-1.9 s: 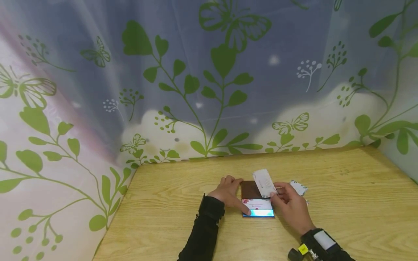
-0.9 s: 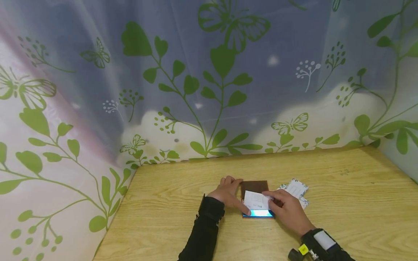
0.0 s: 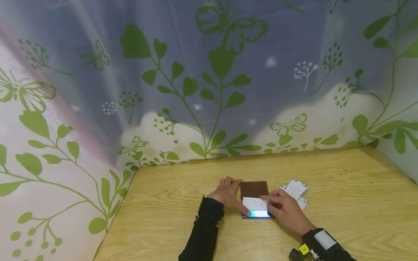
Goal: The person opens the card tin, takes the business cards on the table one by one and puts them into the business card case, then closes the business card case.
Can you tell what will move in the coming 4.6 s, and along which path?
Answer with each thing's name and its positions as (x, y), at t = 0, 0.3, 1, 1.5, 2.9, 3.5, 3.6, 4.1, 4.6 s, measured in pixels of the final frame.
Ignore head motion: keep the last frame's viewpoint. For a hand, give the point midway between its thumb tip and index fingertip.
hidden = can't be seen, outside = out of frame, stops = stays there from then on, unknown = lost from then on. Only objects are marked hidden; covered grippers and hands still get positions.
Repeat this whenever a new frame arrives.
white business card with leafy corners: (295, 190) (295, 190) (295, 190) (295, 190) (295, 190) (287, 195) (287, 195) (286, 189) (284, 182)
right hand: (261, 197) (260, 197) (259, 198) (259, 197) (260, 199) (276, 187) (279, 186) (278, 186) (281, 180)

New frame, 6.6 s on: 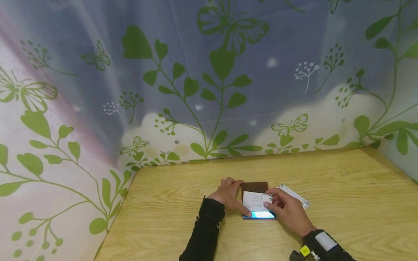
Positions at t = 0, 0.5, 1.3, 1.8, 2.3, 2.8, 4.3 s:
white business card with floral corners: (294, 196) (294, 196) (294, 196) (294, 196) (294, 196) (284, 192) (279, 186)
right hand: (263, 195) (262, 196) (260, 198) (261, 199) (271, 193) (281, 188) (276, 184)

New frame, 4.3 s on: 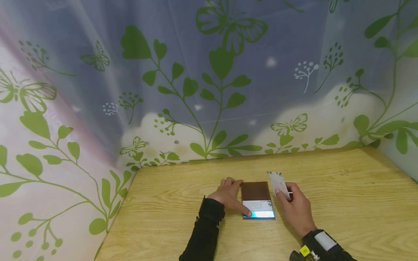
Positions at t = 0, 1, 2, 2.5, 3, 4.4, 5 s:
white business card with floral corners: (279, 186) (260, 193) (257, 205) stops
white business card with yellow curve: hidden (294, 193) (294, 193) (294, 193) (294, 193) (286, 185) (287, 187)
right hand: (275, 184) (265, 190) (260, 198) (261, 198) (261, 198) (282, 187) (286, 182)

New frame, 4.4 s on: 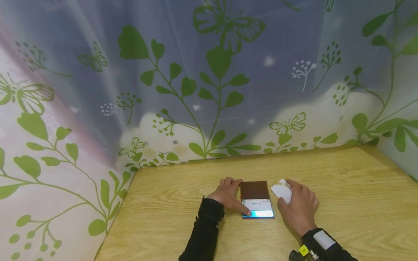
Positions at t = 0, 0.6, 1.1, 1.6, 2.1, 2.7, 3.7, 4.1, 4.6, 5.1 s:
white business card with yellow curve: (285, 184) (286, 186) (286, 180) (283, 182) (270, 182) (260, 191) (257, 201) (257, 203) stops
right hand: (281, 186) (285, 181) (285, 180) (282, 180) (276, 182) (265, 188) (262, 195) stops

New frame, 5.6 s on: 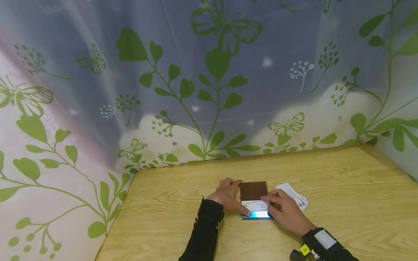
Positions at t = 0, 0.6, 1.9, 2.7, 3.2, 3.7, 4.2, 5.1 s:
white business card with patterned border: (292, 194) (285, 192) (279, 185) (265, 189) (260, 193) (259, 192) (256, 198) (256, 204)
right hand: (261, 197) (280, 188) (282, 179) (268, 186) (263, 191) (265, 189) (262, 193) (261, 198)

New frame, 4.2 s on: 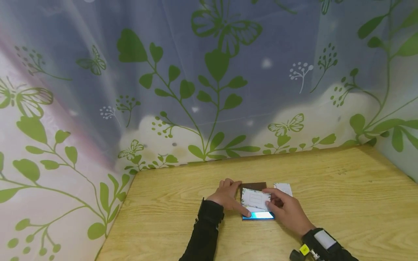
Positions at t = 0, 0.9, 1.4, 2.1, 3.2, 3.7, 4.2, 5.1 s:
white business card with green corners: (283, 188) (283, 188) (283, 188) (283, 188) (287, 184) (283, 187) (282, 183) (288, 175)
right hand: (262, 194) (261, 198) (261, 199) (261, 199) (284, 186) (279, 187) (283, 185) (295, 176)

